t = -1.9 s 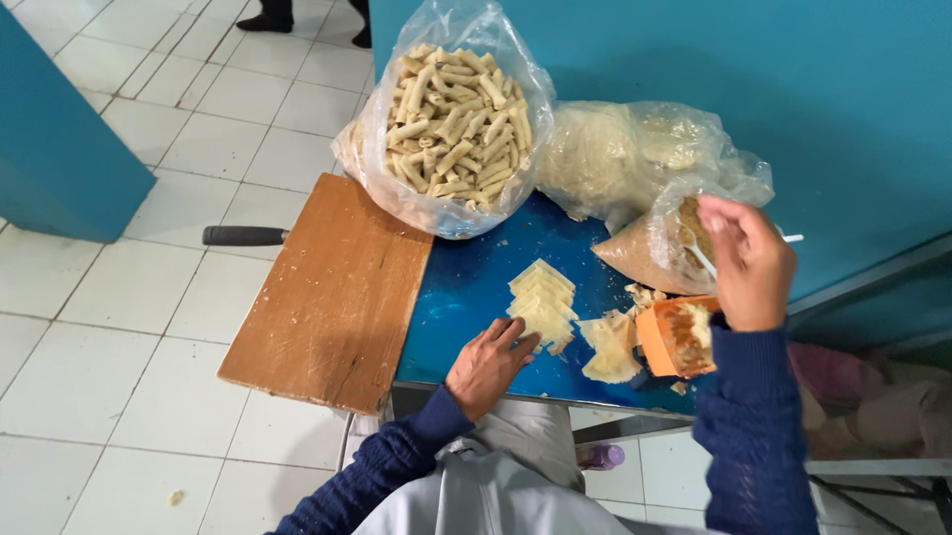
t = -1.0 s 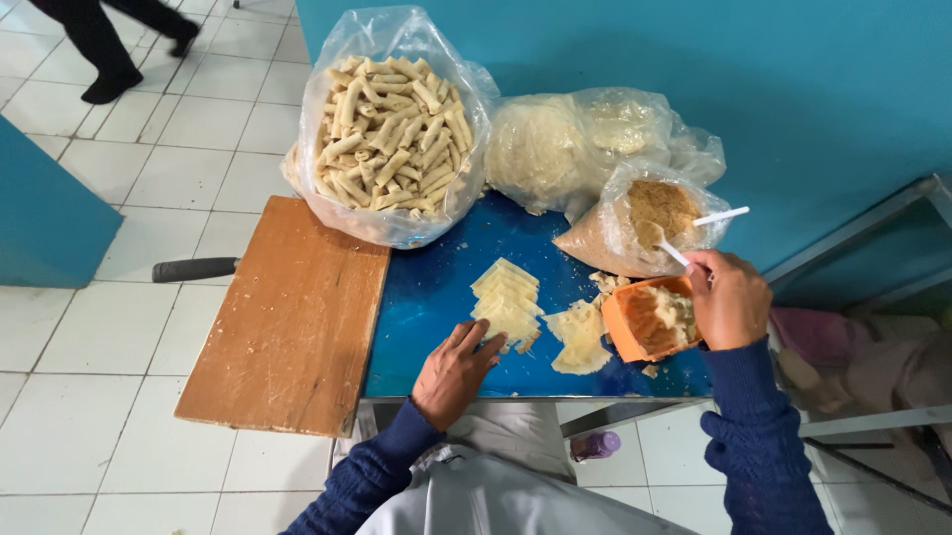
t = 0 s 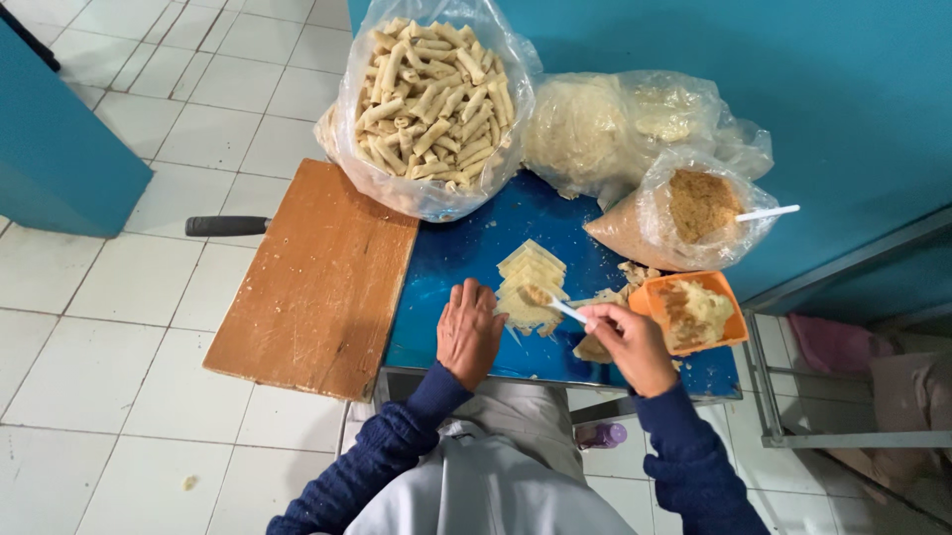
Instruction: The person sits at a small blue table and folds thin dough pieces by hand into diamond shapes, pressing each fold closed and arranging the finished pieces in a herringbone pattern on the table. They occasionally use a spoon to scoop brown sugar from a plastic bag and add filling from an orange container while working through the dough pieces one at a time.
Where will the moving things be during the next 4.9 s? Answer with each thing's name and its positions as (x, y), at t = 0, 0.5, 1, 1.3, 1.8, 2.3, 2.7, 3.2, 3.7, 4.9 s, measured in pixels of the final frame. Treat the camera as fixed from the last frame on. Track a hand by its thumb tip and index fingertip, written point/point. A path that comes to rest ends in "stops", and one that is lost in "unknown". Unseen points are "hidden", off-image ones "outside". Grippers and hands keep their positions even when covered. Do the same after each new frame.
white plastic spoon: (556, 303) (548, 308) (633, 283) (722, 214) (697, 226) stops
left hand: (505, 321)/(493, 306) (508, 314)/(499, 311) (510, 312)/(508, 305) (520, 324)/(516, 303) (520, 336)/(521, 305) (524, 339)/(524, 307) (525, 325)/(527, 305) (520, 303)/(528, 297) (527, 304)/(525, 298) (522, 306)/(517, 282)
right hand: (591, 321)/(582, 311) (582, 320)/(576, 310) (674, 310)/(673, 301) (739, 231)/(746, 212) (570, 321)/(564, 311) (547, 325)/(542, 310) (542, 303)/(542, 296) (536, 313)/(533, 303) (534, 308)/(534, 299) (546, 304)/(533, 283)

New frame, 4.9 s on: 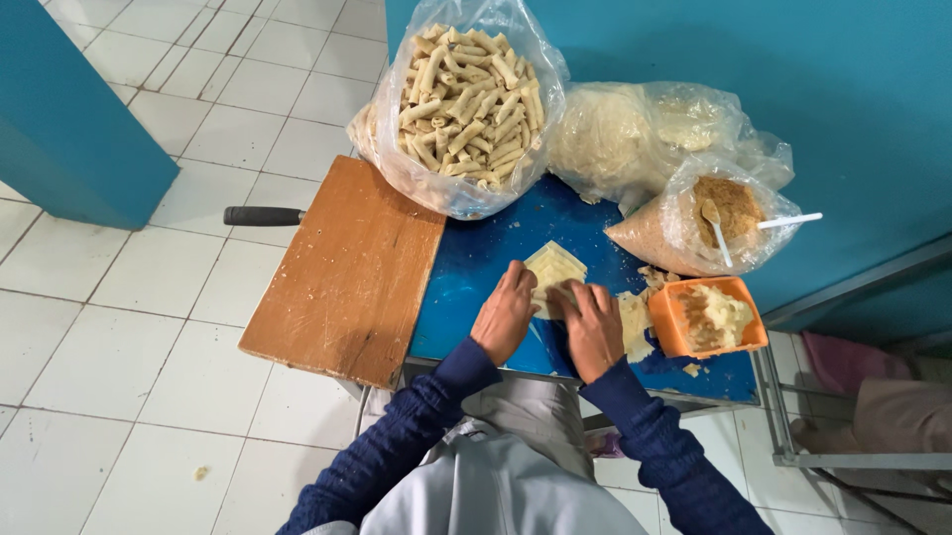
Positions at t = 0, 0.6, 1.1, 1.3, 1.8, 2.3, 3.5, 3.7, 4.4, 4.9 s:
thin dough wrapper: (541, 303) (545, 288) (576, 263) (579, 274) (561, 303) (554, 305) hidden hidden hidden hidden
thin dough wrapper: hidden hidden (553, 296) (553, 296) (553, 296) (553, 296) (553, 296) (553, 296) (560, 296) (577, 290)
stack of dough wrappers: (555, 270) (555, 270) (555, 270) (555, 270) (555, 270) (555, 270) (555, 270) (555, 270) (561, 272) (583, 267)
left hand: (539, 307)/(536, 282) (533, 313)/(521, 287) (532, 316)/(522, 295) (537, 310)/(532, 280) (551, 297)/(551, 294) (548, 305)/(547, 305) (514, 285)/(513, 260) (533, 276)/(521, 252) (539, 263)/(538, 248) (578, 246)/(570, 240)
right hand: (563, 306)/(551, 284) (549, 285)/(537, 247) (577, 258)/(575, 219) (588, 269)/(575, 238) (579, 313)/(573, 293) (567, 319)/(559, 297) (651, 157)/(644, 140) (723, 220)/(726, 204) (733, 255)/(735, 242) (746, 269)/(738, 256)

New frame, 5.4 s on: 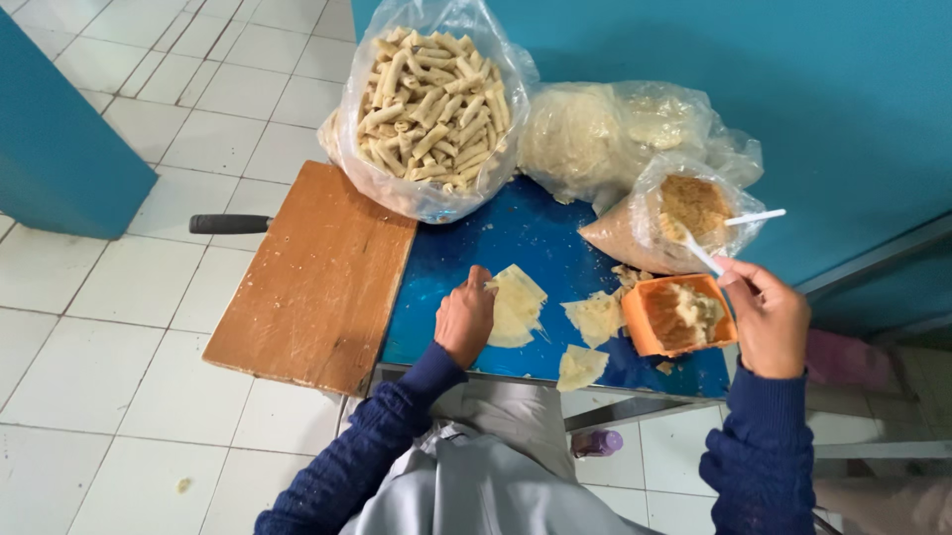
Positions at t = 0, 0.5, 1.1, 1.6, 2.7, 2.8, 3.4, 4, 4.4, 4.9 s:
white plastic spoon: (695, 248) (526, 325) (551, 327) (701, 222) (684, 230) stops
thin dough wrapper: (512, 318) (505, 324) (510, 326) (510, 322) (508, 333) (505, 336) (504, 331) (502, 326) (501, 329) (509, 314)
left hand: (493, 288)/(484, 277) (479, 336)/(475, 305) (495, 331)/(489, 310) (495, 345)/(496, 325) (496, 346)/(499, 330) (496, 350)/(500, 332) (495, 325)/(499, 324) (498, 323)/(497, 321) (495, 314)/(495, 314) (495, 346)/(503, 323)
right hand: (726, 276)/(722, 264) (567, 343)/(556, 329) (594, 349)/(585, 335) (724, 227)/(722, 214) (509, 347)/(520, 331) (515, 347)/(520, 333) (513, 331)/(512, 325) (511, 328)/(512, 322) (517, 331)/(511, 317) (533, 323)/(515, 290)

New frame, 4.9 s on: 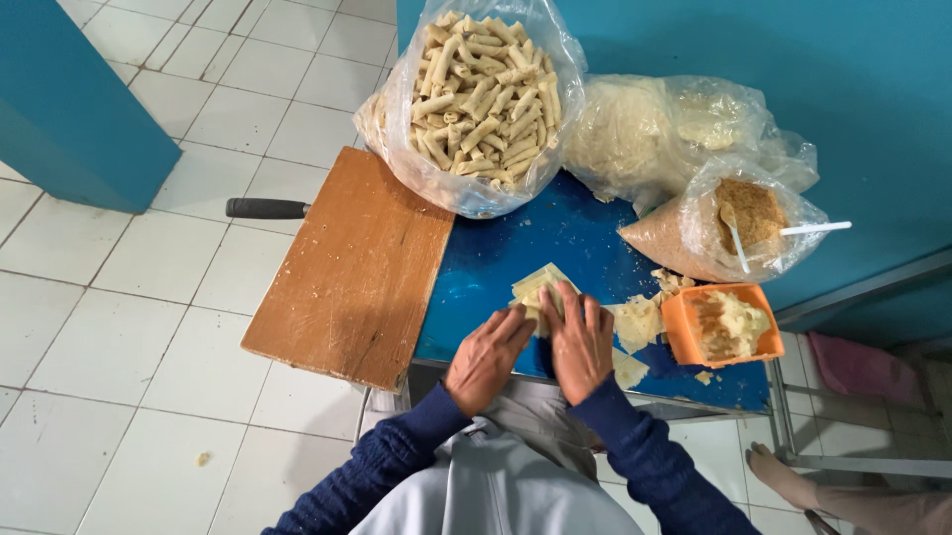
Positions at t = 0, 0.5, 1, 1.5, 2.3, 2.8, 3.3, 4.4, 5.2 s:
thin dough wrapper: (538, 312) (551, 277) hidden hidden hidden hidden hidden hidden hidden
thin dough wrapper: (628, 370) (628, 370) (628, 370) (628, 370) (624, 367) (566, 363) (540, 318) stops
left hand: (522, 344)/(532, 321) (537, 359)/(545, 326) (538, 362)/(549, 332) (589, 371)/(606, 343) (616, 341)/(599, 347) (549, 352)/(540, 343) (524, 326)/(518, 301) (517, 331)/(507, 307) (518, 331)/(525, 310)
right hand: (560, 322)/(544, 287) (553, 281)/(549, 252) (656, 256)/(644, 238) (651, 235)/(625, 220) (666, 351)/(649, 329) (575, 364)/(584, 337) (551, 335)/(565, 305) (680, 373)/(697, 366) (584, 341)/(561, 311)

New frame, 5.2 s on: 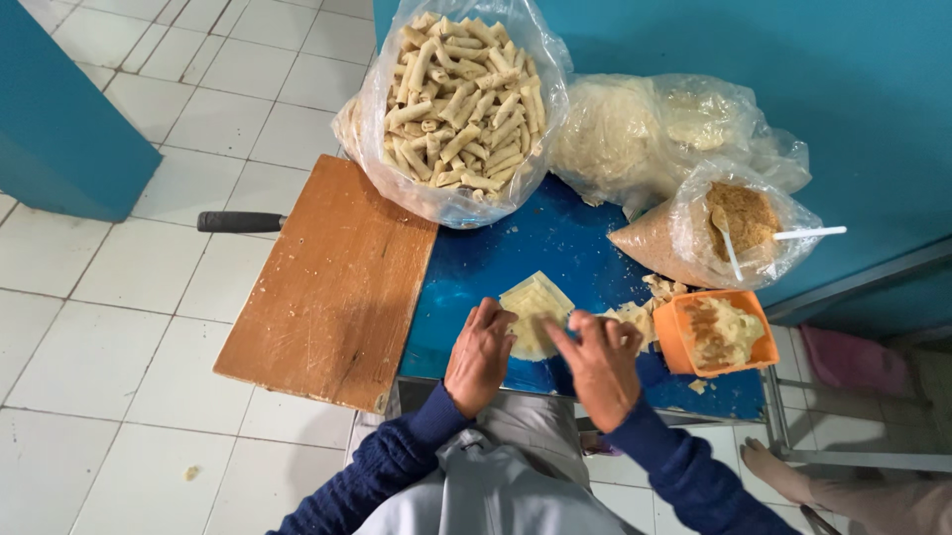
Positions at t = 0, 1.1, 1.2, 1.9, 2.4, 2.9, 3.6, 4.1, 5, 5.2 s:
white plastic spoon: (727, 244) (725, 244) (732, 244) (730, 258) (547, 342) (544, 347) (721, 245) (729, 254) stops
left hand: (509, 340)/(516, 318) (505, 335)/(509, 317) (504, 336)/(508, 317) (494, 337)/(500, 312) (501, 338)/(503, 311) (510, 339)/(512, 313) (512, 354)/(516, 335) (524, 365)/(535, 334) (528, 371)/(536, 335) (524, 368)/(523, 330)
right hand: (577, 348)/(552, 318) (738, 267)/(743, 250) (750, 268)/(749, 254) (757, 297)/(752, 281) (583, 363)/(571, 347) (594, 380)/(576, 356) (737, 261)/(733, 242) (556, 363)/(558, 347) (550, 354)/(552, 334) (539, 359)/(539, 340)

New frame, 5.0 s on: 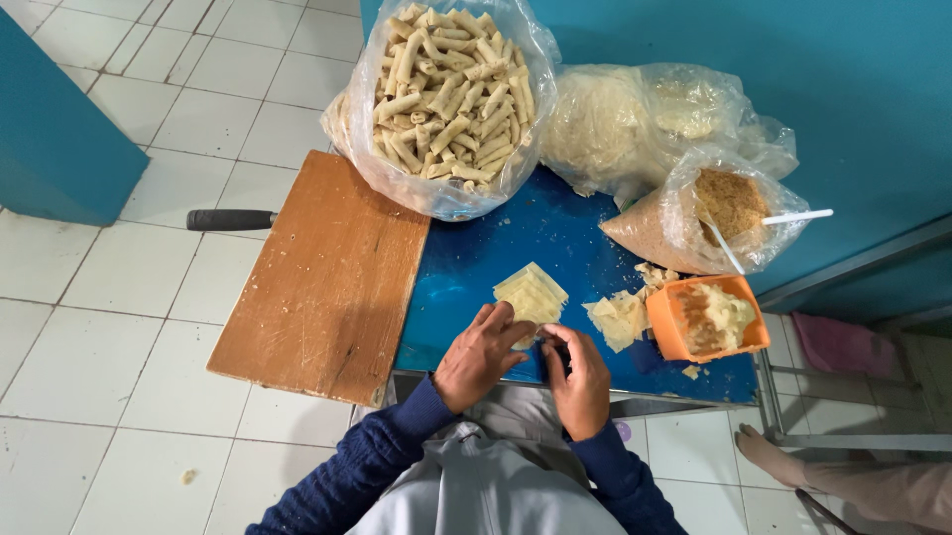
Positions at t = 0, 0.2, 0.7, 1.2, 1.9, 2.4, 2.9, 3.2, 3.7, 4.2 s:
thin dough wrapper: (531, 334) (526, 336) (525, 329) (523, 329) (522, 328) (525, 329) (527, 308) (524, 301) (567, 294) (546, 328)
left hand: (524, 363)/(532, 327) (521, 360)/(518, 322) (509, 332)/(514, 330) (513, 338)/(514, 329) (517, 321)/(516, 316) (516, 320)/(514, 319) (516, 347)/(523, 325) (505, 350)/(522, 326) (508, 348)/(525, 324) (540, 343)/(539, 319)
right hand: (546, 345)/(548, 325) (535, 350)/(535, 331) (537, 329)/(538, 326) (530, 334)/(529, 326) (528, 330)/(532, 319) (544, 342)/(532, 318) (565, 325)/(533, 281) (532, 310)/(527, 281) (580, 299)/(573, 264) (564, 324)/(557, 320)

